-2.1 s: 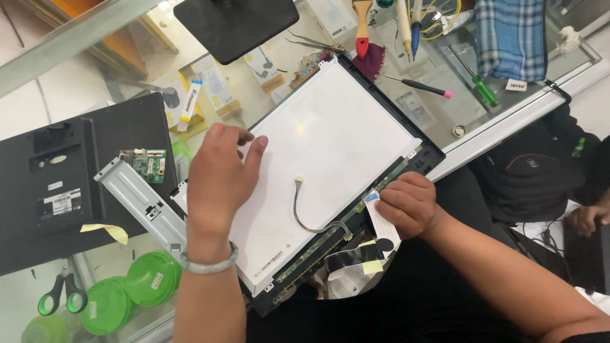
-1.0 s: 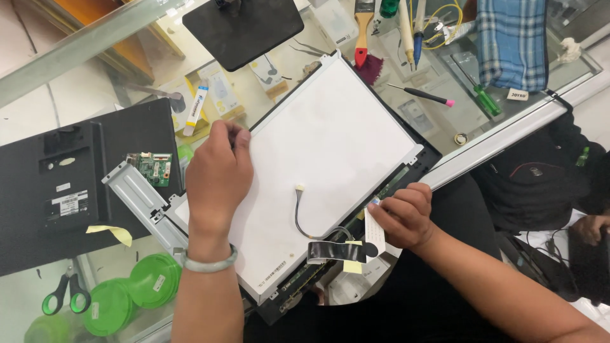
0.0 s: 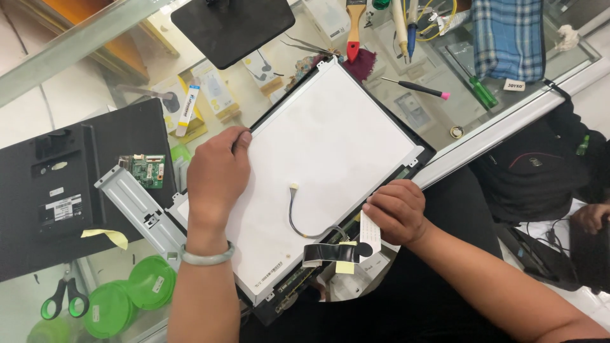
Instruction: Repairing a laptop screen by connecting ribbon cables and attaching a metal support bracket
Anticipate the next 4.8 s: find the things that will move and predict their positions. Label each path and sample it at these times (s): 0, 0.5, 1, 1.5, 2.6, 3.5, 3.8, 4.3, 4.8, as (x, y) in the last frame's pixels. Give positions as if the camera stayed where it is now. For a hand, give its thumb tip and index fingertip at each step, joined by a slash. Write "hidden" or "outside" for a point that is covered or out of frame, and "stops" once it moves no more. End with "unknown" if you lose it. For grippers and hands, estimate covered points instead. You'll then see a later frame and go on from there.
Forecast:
white-backed LCD panel in black frame: (303, 181) (303, 180) (302, 180) (301, 182) (301, 182) (285, 145) (244, 110) (254, 101) (254, 104)
black and white ribbon cable with yellow tape: (362, 249) (361, 250) (363, 250) (370, 249) (389, 225) (389, 234) (352, 208) (360, 206) (358, 208)
left hand: (242, 134)/(248, 134) (241, 135)/(248, 135) (239, 138)/(245, 136) (247, 141)/(246, 136) (155, 197)/(167, 186) (142, 150)/(138, 136) (89, 123)/(111, 118) (84, 129)/(113, 117) (105, 125)/(101, 107)
right hand: (366, 215)/(360, 210) (368, 214)/(361, 211) (366, 215)/(359, 209) (370, 213)/(362, 208) (352, 95)/(373, 81) (359, 55)/(358, 53) (324, 18)/(333, 18) (341, 25)/(335, 16) (339, 28)/(344, 15)

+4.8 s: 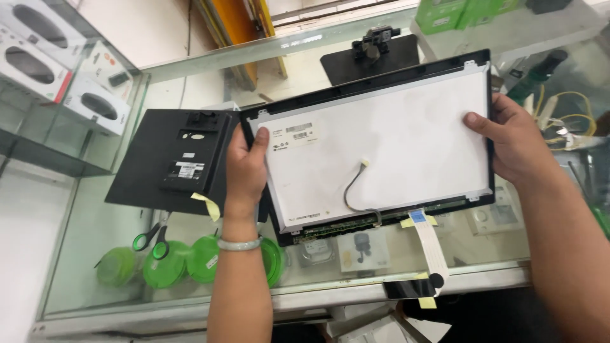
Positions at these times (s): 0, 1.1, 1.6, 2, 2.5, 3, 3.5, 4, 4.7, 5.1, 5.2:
white-backed LCD panel in black frame: (372, 151) (363, 150) (366, 131) (369, 129) (375, 121) (372, 123) (369, 125) (367, 126) stops
black and white ribbon cable with yellow tape: (435, 279) (429, 275) (410, 262) (411, 257) (413, 248) stops
left hand: (263, 128)/(262, 113) (254, 127)/(254, 114) (270, 161)/(257, 126) (281, 159)/(259, 119) (281, 149)/(260, 112) (290, 163)/(252, 114) (288, 163)/(259, 114) (290, 164)/(271, 118) (285, 163)/(263, 118) (289, 175)/(250, 117) (287, 181)/(248, 118)
right hand: (469, 116)/(476, 106) (464, 113)/(472, 104) (475, 108)/(483, 102) (477, 105)/(485, 97) (472, 116)/(491, 76) (468, 115)/(480, 81) (467, 114)/(479, 81) (465, 114)/(478, 79) (455, 136)/(476, 78) (455, 134)/(471, 78) (455, 133)/(471, 79)

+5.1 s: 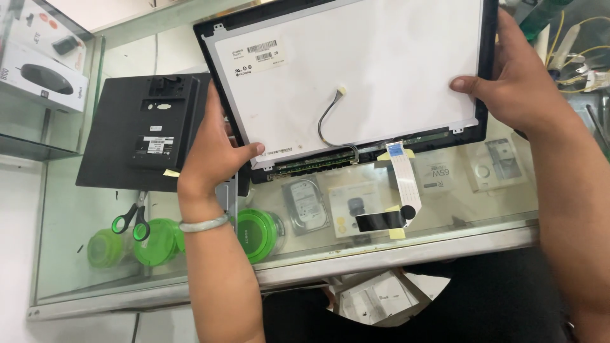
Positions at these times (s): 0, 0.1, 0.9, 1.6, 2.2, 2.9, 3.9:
white-backed LCD panel in black frame: (351, 81) (349, 81) (356, 80) (346, 73) (356, 97) (365, 141) (373, 134)
black and white ribbon cable with yellow tape: (407, 211) (408, 211) (407, 227) (402, 217) (408, 214) (439, 247) (445, 242)
left hand: (266, 143)/(214, 77) (265, 149)/(211, 78) (271, 148)/(227, 68) (261, 144)/(209, 66) (261, 157)/(219, 85) (261, 166)/(233, 130) (264, 153)/(261, 144)
right hand: (455, 80)/(477, 5) (455, 80)/(476, 6) (472, 75)/outside (468, 68)/outside (450, 94)/(474, 28) (467, 156)/(476, 70) (469, 141)/(477, 77)

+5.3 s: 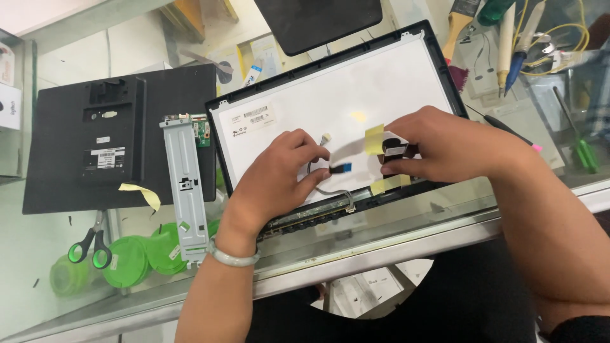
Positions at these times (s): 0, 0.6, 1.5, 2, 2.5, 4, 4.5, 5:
black and white ribbon cable with yellow tape: (381, 145) (371, 141) (366, 128) stops
left hand: (328, 173)/(330, 159) (359, 199)/(364, 194) (369, 198)/(370, 173) (366, 183)/(369, 186) (368, 178)/(372, 180) (380, 211)/(376, 185) (379, 190)/(367, 188) (378, 184)/(375, 186)
right hand: (386, 171)/(390, 166) (382, 158)/(387, 156) (396, 176)/(417, 167) (397, 170)/(416, 170) (394, 169)/(405, 164) (394, 175)/(403, 161) (393, 176)/(402, 161) (388, 178)/(403, 162)

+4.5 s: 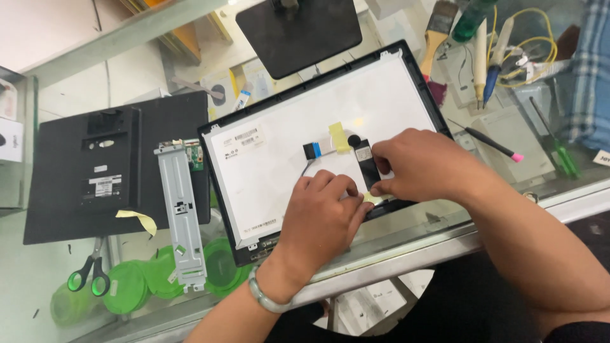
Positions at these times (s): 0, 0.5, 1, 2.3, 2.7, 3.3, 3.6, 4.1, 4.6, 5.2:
left hand: (367, 204)/(356, 202) (366, 198)/(364, 200) (365, 202)/(366, 199) (362, 200)/(365, 199) (362, 200)/(366, 199) (359, 205)/(363, 207) (353, 211)/(371, 207) (360, 208)/(364, 205) (353, 212)/(361, 206) (359, 218)/(363, 204)
right hand: (380, 189)/(389, 174) (377, 192)/(390, 175) (377, 191)/(393, 173) (381, 198)/(395, 168) (398, 186)/(405, 163) (395, 191)/(399, 170) (386, 189)/(402, 166) (382, 184)/(398, 165) (390, 180)/(407, 164) (383, 185)/(401, 166)

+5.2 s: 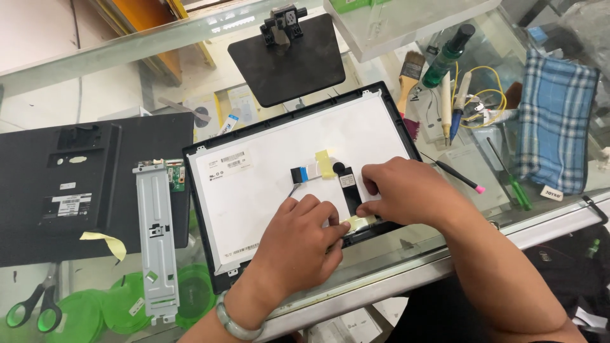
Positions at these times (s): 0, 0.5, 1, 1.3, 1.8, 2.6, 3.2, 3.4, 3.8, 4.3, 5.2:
black and white ribbon cable with yellow tape: (339, 170) (339, 170) (338, 169) (302, 177) (327, 169) (342, 179) (339, 167) (339, 159) (339, 160) (334, 170) (330, 168)
left hand: (341, 244)/(344, 230) (325, 221)/(320, 217) (296, 198)/(288, 161) (286, 197)/(288, 167) (283, 204)/(303, 163) (320, 209)/(327, 180) (283, 199)/(308, 158) (278, 199)/(303, 157) (281, 206)/(301, 160) (292, 197)/(305, 156) (287, 198)/(305, 166)
right hand: (363, 212)/(379, 195) (371, 207)/(384, 193) (353, 167)/(345, 158) (314, 201)/(296, 169) (328, 188)/(315, 159) (324, 200)/(334, 179) (329, 177)/(333, 163) (333, 166)/(337, 153) (337, 163)/(328, 148) (327, 181)/(320, 154) (339, 164)/(332, 160)

